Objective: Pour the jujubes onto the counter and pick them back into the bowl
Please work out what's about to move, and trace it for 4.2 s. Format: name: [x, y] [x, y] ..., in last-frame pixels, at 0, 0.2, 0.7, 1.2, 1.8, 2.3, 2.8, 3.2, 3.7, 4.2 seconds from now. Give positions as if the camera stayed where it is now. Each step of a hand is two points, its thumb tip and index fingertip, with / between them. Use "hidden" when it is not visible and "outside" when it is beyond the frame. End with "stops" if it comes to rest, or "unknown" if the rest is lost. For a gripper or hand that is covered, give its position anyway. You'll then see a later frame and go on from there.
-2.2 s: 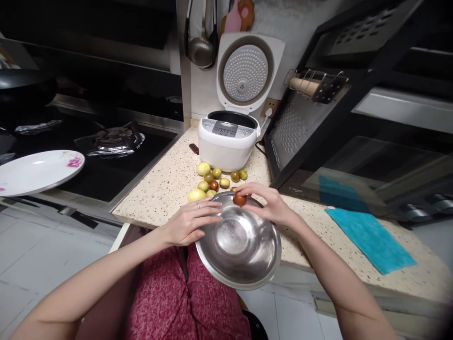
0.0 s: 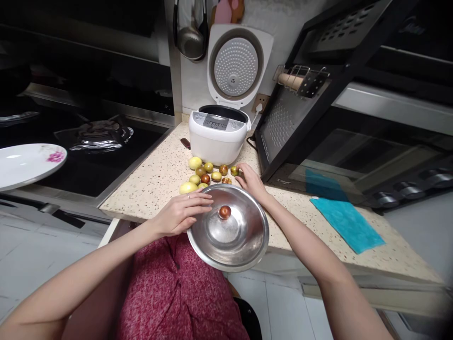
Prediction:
small yellow-green jujube: [234, 171] [236, 171] [237, 174] [236, 174] [237, 209] [235, 217] stops
mottled brown-yellow jujube: [226, 180] [226, 180] [226, 180] [226, 180] [226, 180] [226, 180] [226, 180] [226, 180] [237, 181] [224, 225]
right hand: [237, 177]/[233, 171] [237, 177]/[232, 170] [239, 178]/[233, 172] [241, 180]/[234, 171] [239, 218]/[233, 212] [238, 224]/[231, 217] [235, 180]/[229, 174] [228, 185]/[223, 179] [237, 188]/[234, 178] [227, 231]/[216, 230]

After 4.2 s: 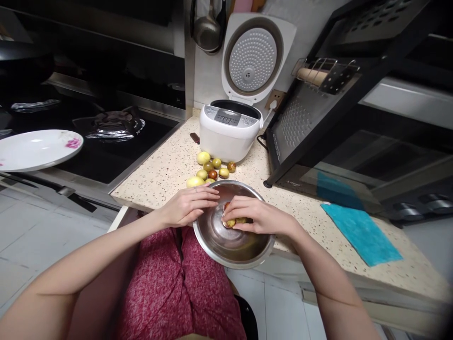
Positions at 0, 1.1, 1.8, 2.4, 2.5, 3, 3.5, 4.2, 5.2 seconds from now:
olive-brown jujube: [231, 166] [232, 168] [242, 170] [224, 203] [222, 204] [219, 210] stops
half red, half yellow jujube: [224, 173] [224, 173] [224, 173] [224, 173] [224, 173] [224, 173] [224, 173] [231, 173] [219, 225]
right hand: [233, 228]/[221, 226] [237, 178]/[229, 166] [241, 176]/[239, 167] [228, 212]/[219, 199] [226, 213]/[215, 201] [222, 214]/[213, 204] [231, 170]/[229, 167] [231, 178]/[226, 168] [222, 234]/[213, 227]

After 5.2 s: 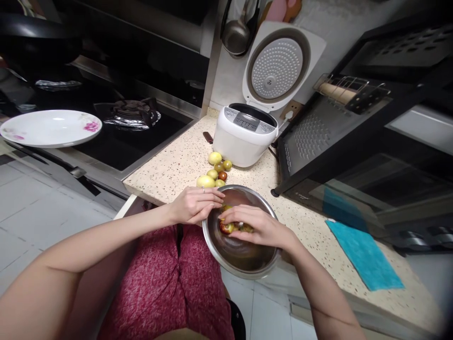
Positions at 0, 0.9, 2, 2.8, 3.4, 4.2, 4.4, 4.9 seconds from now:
plump green jujube: [227, 165] [227, 165] [234, 171] [251, 196] [248, 235] [235, 241] stops
right hand: [230, 237]/[222, 228] [246, 173]/[236, 166] [235, 178]/[233, 172] [253, 204]/[249, 192] [254, 242]/[242, 237] [249, 230]/[240, 227] [251, 189]/[244, 191] [230, 178]/[221, 176]

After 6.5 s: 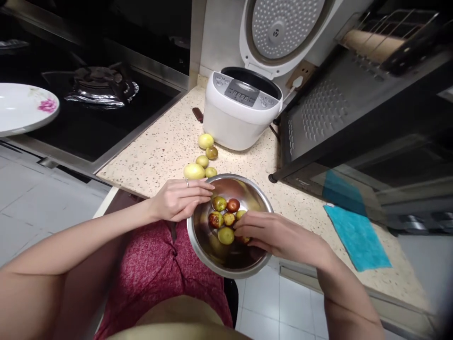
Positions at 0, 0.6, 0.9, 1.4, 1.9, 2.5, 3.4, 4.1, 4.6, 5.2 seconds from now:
red-brown jujube: [244, 238] [241, 229] stops
brownish green jujube: [212, 153] [212, 153] [212, 153] [212, 153] [212, 153] [237, 157] [244, 202] [239, 205] [242, 209] [242, 209]
yellow-green jujube: [202, 161] [202, 161] [202, 161] [202, 161] [202, 161] [202, 161] [202, 161] [202, 161] [202, 161] [188, 159]
left hand: [198, 201]/[213, 201] [200, 201]/[212, 201] [203, 198]/[210, 199] [203, 198]/[207, 201] [198, 199]/[210, 201] [190, 220]/[212, 203] [191, 219]/[210, 207] [191, 184]/[205, 168] [189, 166]/[206, 160] [184, 164]/[199, 158]
right hand: [245, 242]/[234, 247] [254, 212]/[245, 209] [241, 170]/[239, 171] [209, 151]/[205, 144] [213, 157]/[211, 152] [236, 167]/[236, 155] [245, 213]/[240, 201] [242, 209]/[232, 204] [237, 203]/[229, 203] [238, 198]/[234, 201]

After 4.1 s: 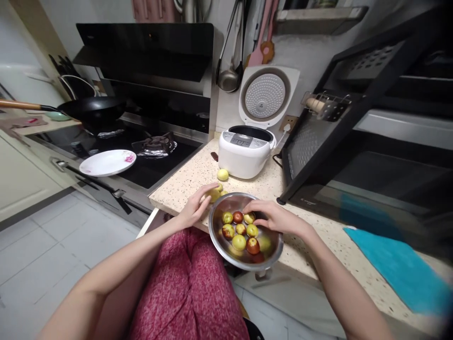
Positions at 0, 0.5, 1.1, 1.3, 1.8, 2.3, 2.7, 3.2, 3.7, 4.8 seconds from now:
yellow-green jujube: [219, 188] [218, 188] [208, 186] [204, 185] [223, 205] [233, 221] [239, 221] [244, 209] [242, 207] [245, 214]
left hand: [210, 199]/[220, 188] [209, 190]/[221, 185] [205, 189]/[216, 185] [206, 187]/[213, 183] [225, 215]/[231, 197] [238, 232]/[238, 213] [234, 226]/[237, 214] [216, 232]/[234, 227] stops
right hand: [252, 222]/[242, 217] [246, 215]/[240, 215] [245, 210]/[243, 214] [246, 210]/[243, 214] [250, 212]/[240, 207] [244, 223]/[237, 217] [245, 223]/[238, 215] [247, 214]/[242, 205] [245, 212]/[238, 206] [224, 194]/[220, 190]

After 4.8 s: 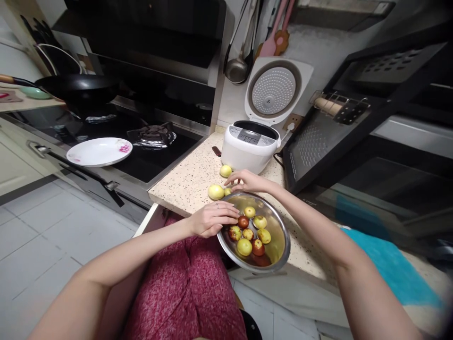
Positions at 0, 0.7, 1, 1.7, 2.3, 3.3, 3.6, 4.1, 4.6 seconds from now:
green jujube with brown patches: [227, 192] [234, 191] hidden hidden [280, 205] [257, 227] [257, 228] [254, 232] [254, 231]
left hand: [221, 230]/[240, 225] [222, 227]/[240, 226] [222, 227]/[239, 226] [221, 226]/[239, 225] [219, 226]/[238, 224] [220, 226]/[237, 224] [220, 227]/[239, 225] [220, 226]/[239, 225] [222, 196]/[228, 184]
right hand: [229, 191]/[224, 187] [236, 186]/[233, 184] [243, 195]/[235, 190] [270, 196]/[264, 193] [285, 211]/[276, 207] [261, 235]/[250, 223] [263, 236]/[252, 226] [261, 234]/[255, 235] [260, 234]/[253, 232]

